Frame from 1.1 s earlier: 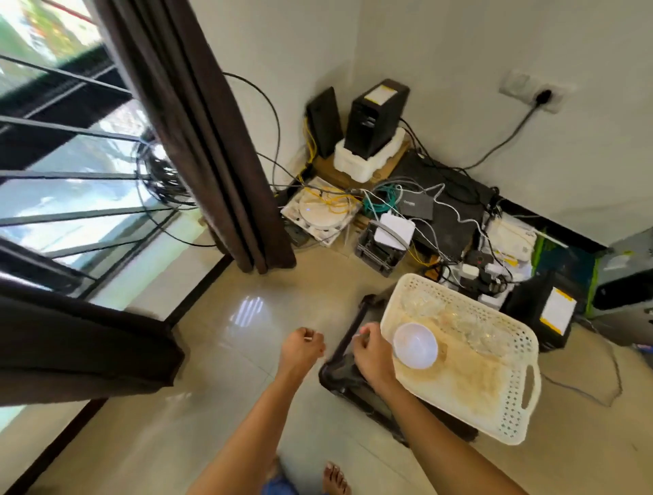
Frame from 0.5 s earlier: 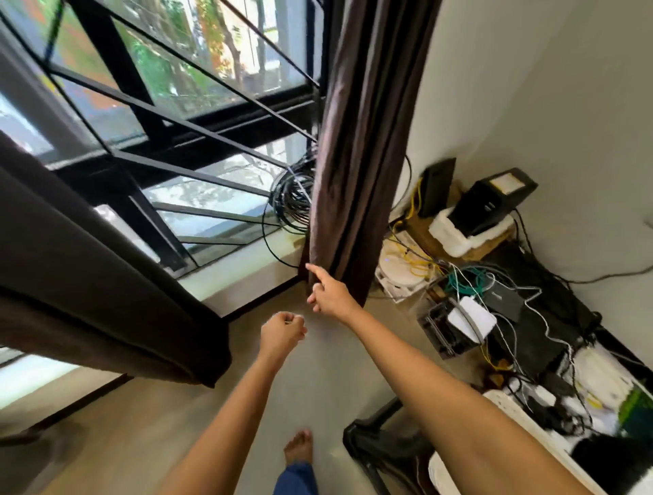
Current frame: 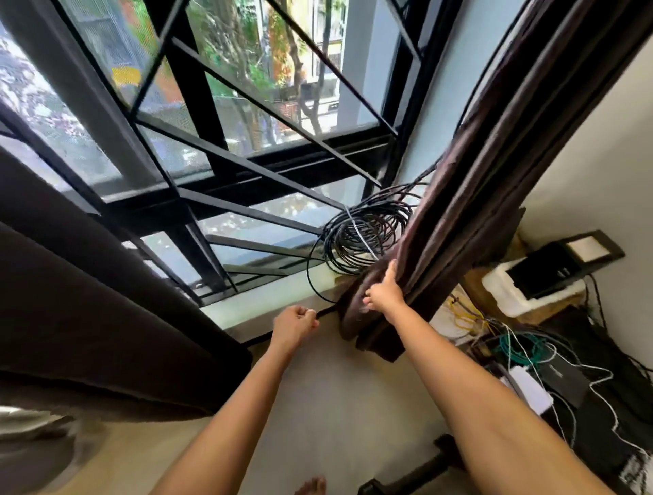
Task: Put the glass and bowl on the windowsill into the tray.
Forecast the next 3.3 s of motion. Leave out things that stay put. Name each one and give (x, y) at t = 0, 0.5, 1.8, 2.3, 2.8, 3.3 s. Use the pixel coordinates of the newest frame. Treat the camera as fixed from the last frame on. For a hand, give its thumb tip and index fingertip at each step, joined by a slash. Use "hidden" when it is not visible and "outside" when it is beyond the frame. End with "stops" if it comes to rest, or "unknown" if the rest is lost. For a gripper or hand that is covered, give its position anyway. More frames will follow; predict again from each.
dark brown curtain: (490, 168) (513, 179) (369, 308) stops
dark brown curtain: (87, 311) (87, 311) (77, 152) (207, 133) (208, 155) (209, 182)
left hand: (311, 312)/(315, 320) (305, 345)/(309, 352) outside/(12, 453) (21, 421)/(32, 424) (58, 444)/(66, 447) outside
right hand: (371, 296)/(390, 261) (378, 318)/(387, 279) (25, 429)/(9, 356) (136, 351)/(159, 289) unknown

